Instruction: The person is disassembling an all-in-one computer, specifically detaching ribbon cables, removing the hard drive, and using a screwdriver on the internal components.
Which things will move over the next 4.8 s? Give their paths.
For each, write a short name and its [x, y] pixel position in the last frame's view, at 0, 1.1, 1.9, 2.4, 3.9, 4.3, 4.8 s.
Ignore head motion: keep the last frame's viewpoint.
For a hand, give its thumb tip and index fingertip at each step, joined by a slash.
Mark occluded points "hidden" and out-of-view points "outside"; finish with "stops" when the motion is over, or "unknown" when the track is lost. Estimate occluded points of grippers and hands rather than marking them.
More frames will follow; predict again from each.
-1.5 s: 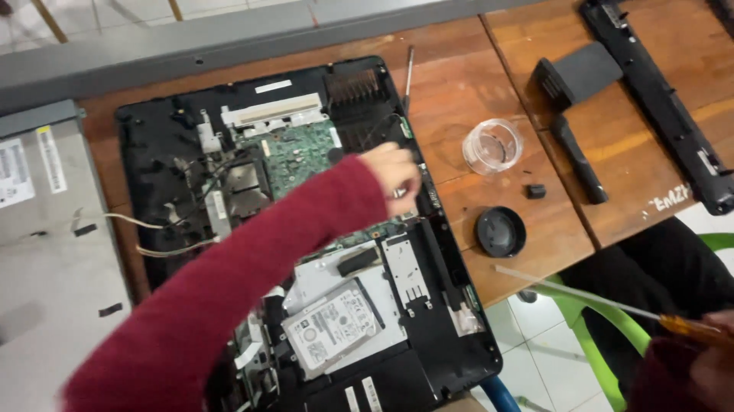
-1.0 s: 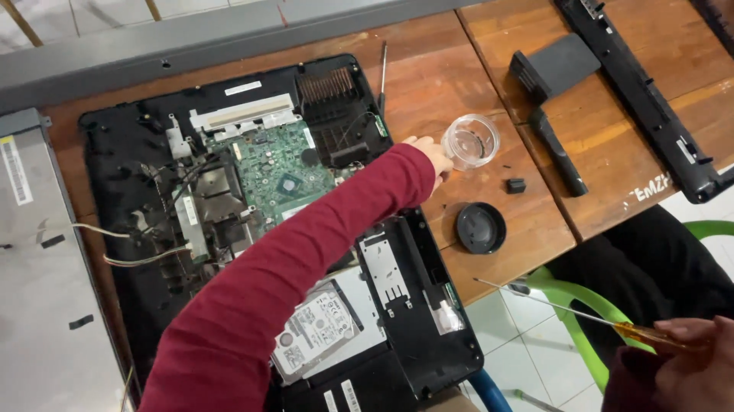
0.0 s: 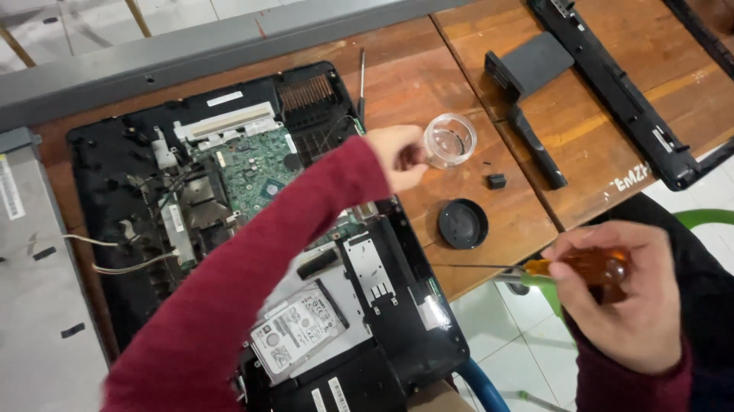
orange-handled screwdriver: [550, 269] [486, 362] [443, 385] [442, 369] [383, 193] [374, 196] [372, 198]
left hand: [418, 173]/[414, 173] [289, 372]/[279, 351] [296, 394]/[294, 368] [304, 382]/[305, 352] [284, 263]/[272, 244] [279, 260]/[271, 242] [278, 261]/[271, 243]
right hand: [556, 271]/[587, 243] [477, 365]/[451, 356] [455, 394]/[428, 378] [431, 367]/[427, 361] [339, 211]/[340, 221] [341, 215]/[336, 213] [338, 216]/[334, 215]

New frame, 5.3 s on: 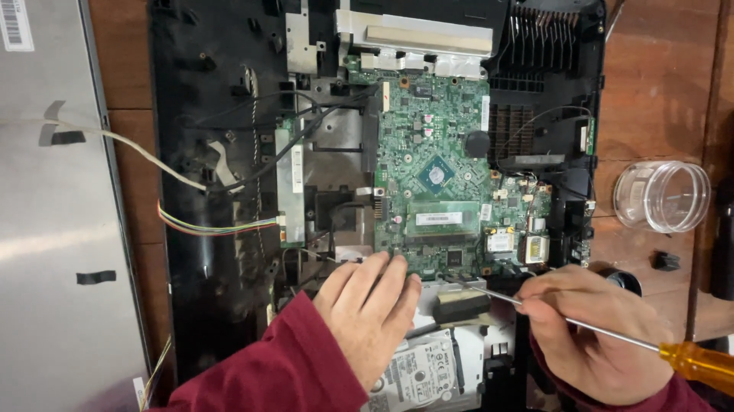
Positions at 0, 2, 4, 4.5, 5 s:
orange-handled screwdriver: [654, 348] hidden [655, 315] [711, 347] [652, 367]
left hand: [404, 296]/[410, 281] [509, 349]/[508, 307] [211, 296]/[207, 268] [215, 300]/[218, 276] [222, 305]/[220, 286]

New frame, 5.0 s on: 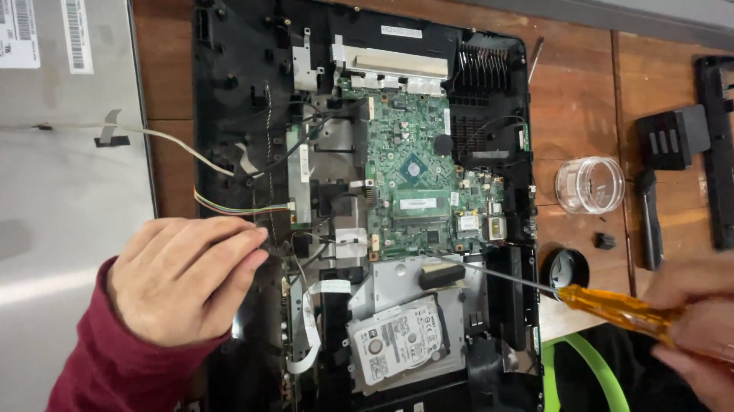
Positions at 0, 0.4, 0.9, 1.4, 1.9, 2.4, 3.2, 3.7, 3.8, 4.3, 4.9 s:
orange-handled screwdriver: [585, 300] [565, 267] [593, 287] [584, 265] [587, 257] [582, 263] [579, 295] [668, 364] [678, 373] [715, 402] [701, 400]
left hand: [260, 250]/[259, 235] [257, 242]/[255, 230] [261, 253]/[249, 221] [260, 250]/[243, 219] [257, 244]/[245, 216] [257, 245]/[247, 219] [261, 246]/[252, 229] [381, 314]/[392, 340] [458, 352]/[462, 364] [431, 267]/[455, 256] [439, 278]/[439, 264]
right hand: [640, 364]/[665, 346] [593, 349]/[625, 266] [655, 330]/[662, 292] [628, 292]/[628, 288] [620, 281]/[634, 252] [627, 300]/[622, 222] [606, 316]/[617, 281] unknown

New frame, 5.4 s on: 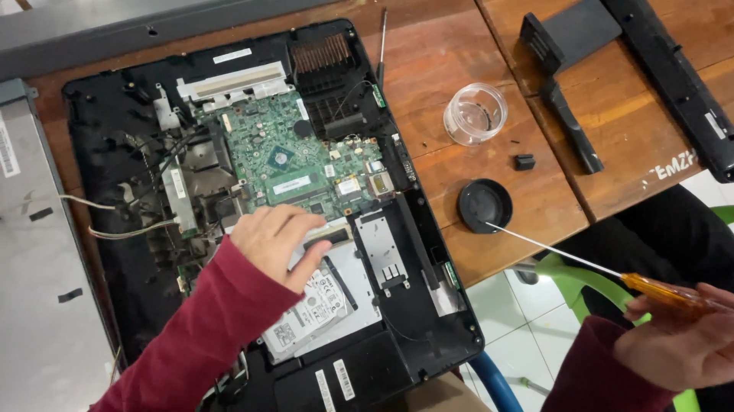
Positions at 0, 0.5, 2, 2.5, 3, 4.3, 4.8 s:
orange-handled screwdriver: [628, 279] [599, 305] [498, 259] [429, 296] [438, 302] [570, 282] [547, 258]
left hand: [327, 245]/[323, 227] [393, 283]/[396, 251] [227, 283]/[238, 291] [240, 281]/[245, 278] [251, 281]/[254, 279] [308, 334]/[291, 291] [325, 340]/[305, 282]
right hand: outside/[698, 291] [606, 313]/[663, 304] [497, 263]/[497, 256] [458, 309]/[453, 281] [461, 294]/[435, 296] [592, 325]/[607, 291] [534, 269]/[540, 258]

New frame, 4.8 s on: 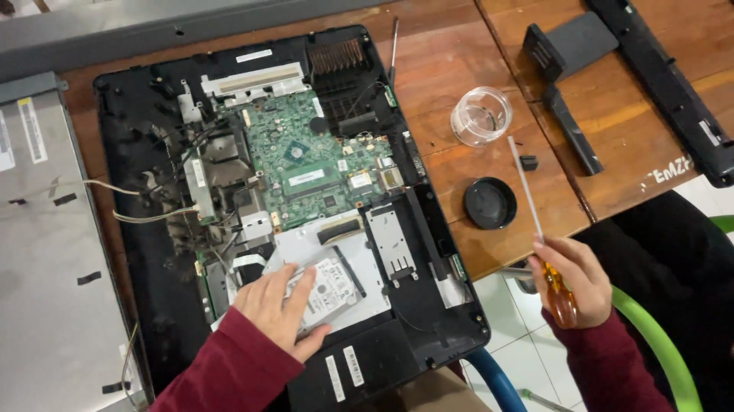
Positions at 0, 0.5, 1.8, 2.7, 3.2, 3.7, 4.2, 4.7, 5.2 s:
orange-handled screwdriver: [544, 246] [485, 254] [469, 218] [450, 181] stops
silver 2.5-inch hard drive: [319, 293] [303, 294] [358, 243] [402, 223] [395, 231] [393, 230] [391, 226] [398, 228] [394, 231]
left hand: [327, 328]/[309, 270] [322, 334]/[281, 269] [374, 289]/[326, 218] [256, 292]/[245, 267] [216, 304]/[213, 288] [375, 227]/[362, 194] [381, 210]/[369, 198] [386, 210]/[377, 199] [383, 215]/[370, 196]
right hand: [532, 258]/[537, 247] [493, 270]/[481, 256] [495, 254]/[475, 221] [422, 195]/[409, 182] [404, 203]/[389, 190] [413, 204]/[401, 193] [428, 249]/[426, 181] [429, 243]/[419, 193] [412, 270]/[382, 197]

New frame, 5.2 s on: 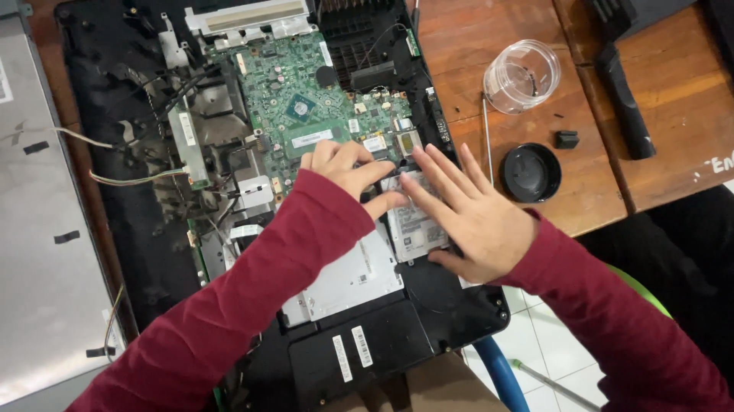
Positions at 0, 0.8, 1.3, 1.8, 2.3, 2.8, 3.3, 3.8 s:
left hand: [404, 196]/[388, 172] [367, 197]/[367, 184] [369, 208]/[359, 193] [351, 209]/[356, 202] [361, 211]/[359, 194] [363, 211]/[361, 182] [358, 206]/[359, 179] [391, 227]/[372, 177]
right hand: [431, 258]/[405, 177] [444, 260]/[407, 173] [445, 255]/[404, 173] [448, 253]/[396, 171] [444, 249]/[395, 176] [446, 280]/[394, 179] [446, 277]/[395, 178] [425, 260]/[393, 181]

